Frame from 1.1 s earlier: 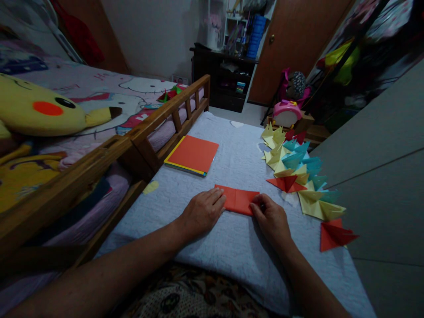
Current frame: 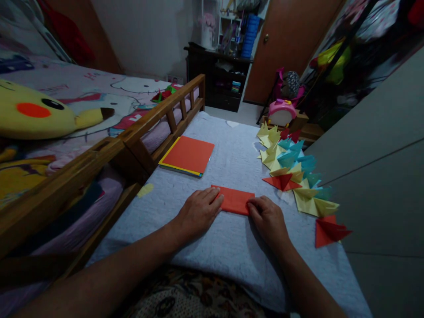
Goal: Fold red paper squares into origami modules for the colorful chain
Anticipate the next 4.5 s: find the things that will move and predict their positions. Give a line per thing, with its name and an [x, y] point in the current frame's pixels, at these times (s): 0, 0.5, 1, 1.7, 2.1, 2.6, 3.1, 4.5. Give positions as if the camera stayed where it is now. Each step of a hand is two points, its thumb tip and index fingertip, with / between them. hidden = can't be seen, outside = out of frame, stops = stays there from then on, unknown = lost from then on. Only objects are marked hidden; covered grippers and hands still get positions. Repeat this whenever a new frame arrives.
left hand: [220, 206]/[223, 199] [219, 207]/[222, 199] [219, 207]/[223, 198] [220, 224]/[227, 204] [220, 225]/[228, 203] [220, 228]/[227, 204] [212, 228]/[223, 208] [208, 219]/[215, 214]
right hand: [251, 204]/[245, 206] [250, 208]/[242, 206] [252, 206]/[246, 204] [251, 204]/[246, 206] [245, 212]/[231, 199] [238, 211]/[234, 208] [240, 220]/[225, 208] [263, 229]/[248, 214]

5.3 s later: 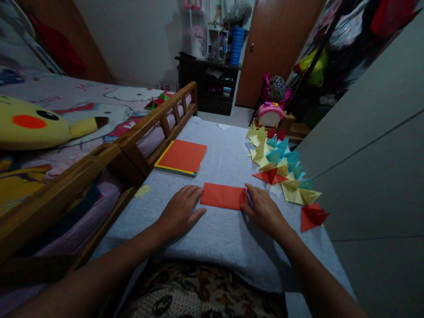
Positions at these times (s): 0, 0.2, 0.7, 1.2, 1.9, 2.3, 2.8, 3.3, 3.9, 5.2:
left hand: [203, 207]/[205, 192] [206, 207]/[209, 188] [208, 204]/[209, 179] [210, 201]/[214, 202] [213, 210]/[213, 213] [217, 214]/[219, 218] [210, 210]/[213, 212] [212, 197]/[208, 202] [212, 194]/[208, 199] [210, 196]/[209, 193]
right hand: [245, 203]/[244, 185] [244, 197]/[242, 181] [248, 189]/[243, 190] [254, 190]/[251, 190] [245, 208]/[236, 202] [240, 211]/[233, 207] [240, 212]/[234, 213] [244, 211]/[242, 214] stops

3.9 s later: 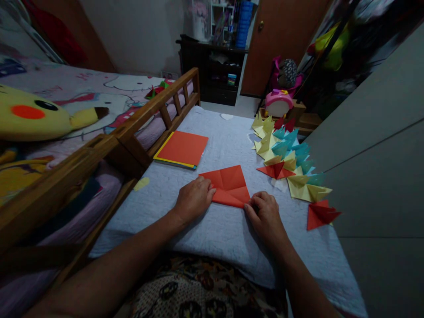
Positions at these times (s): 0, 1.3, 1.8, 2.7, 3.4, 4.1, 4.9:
left hand: [213, 188]/[209, 193] [211, 190]/[210, 187] [215, 191]/[218, 195] [223, 232]/[227, 203] [227, 229]/[230, 202] stops
right hand: [247, 204]/[247, 209] [246, 205]/[248, 209] [246, 205]/[248, 210] [247, 204]/[248, 209] [252, 199]/[253, 204] [244, 218]/[237, 210] [237, 230]/[233, 205]

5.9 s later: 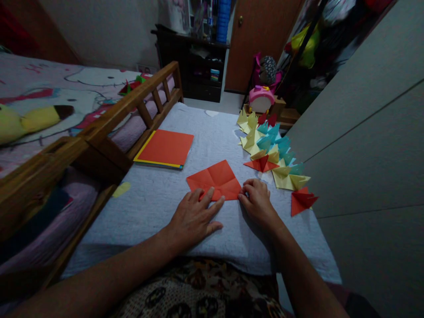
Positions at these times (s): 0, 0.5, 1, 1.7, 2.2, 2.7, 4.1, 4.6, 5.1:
left hand: [219, 225]/[223, 199] [221, 224]/[224, 200] [220, 226]/[225, 202] [219, 225]/[226, 201] [219, 224]/[226, 202] [219, 224]/[225, 202] [196, 220]/[199, 206] [193, 220]/[198, 208] [196, 203]/[201, 184]
right hand: [240, 195]/[240, 196] [240, 193]/[240, 197] [240, 193]/[240, 197] [234, 195]/[240, 196] [242, 194]/[245, 194] [259, 193]/[252, 189] [233, 214]/[228, 200] [246, 201]/[246, 202] [238, 197]/[235, 200]

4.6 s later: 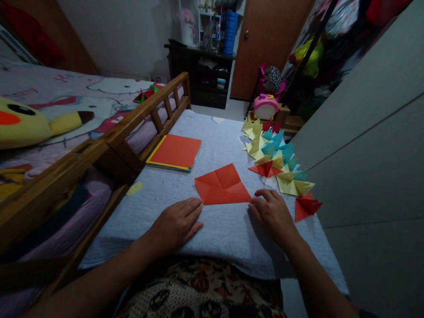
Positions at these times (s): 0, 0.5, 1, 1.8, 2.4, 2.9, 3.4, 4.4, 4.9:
creased red origami paper: [222, 186] [222, 186] [222, 187] [221, 198] [218, 188] stops
left hand: [199, 220]/[204, 209] [203, 205]/[208, 186] [198, 189]/[204, 194] [214, 220]/[214, 224] [216, 219]/[219, 221] [215, 205]/[209, 211] [210, 199]/[211, 189] [208, 197]/[208, 198] [209, 196]/[209, 197]
right hand: [251, 204]/[250, 205] [243, 200]/[240, 203] [247, 196]/[240, 198] [248, 208]/[240, 211] [244, 204]/[238, 204] [243, 204]/[239, 205] [244, 202]/[243, 204] stops

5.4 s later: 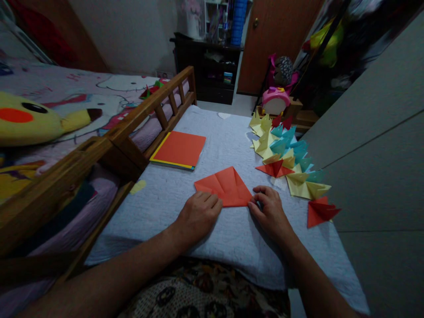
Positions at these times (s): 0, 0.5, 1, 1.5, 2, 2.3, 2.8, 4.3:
left hand: [216, 208]/[219, 209] [226, 230]/[227, 205] [226, 229]/[226, 205] [226, 229]/[226, 205] [226, 233]/[232, 206] [225, 232]/[234, 205] stops

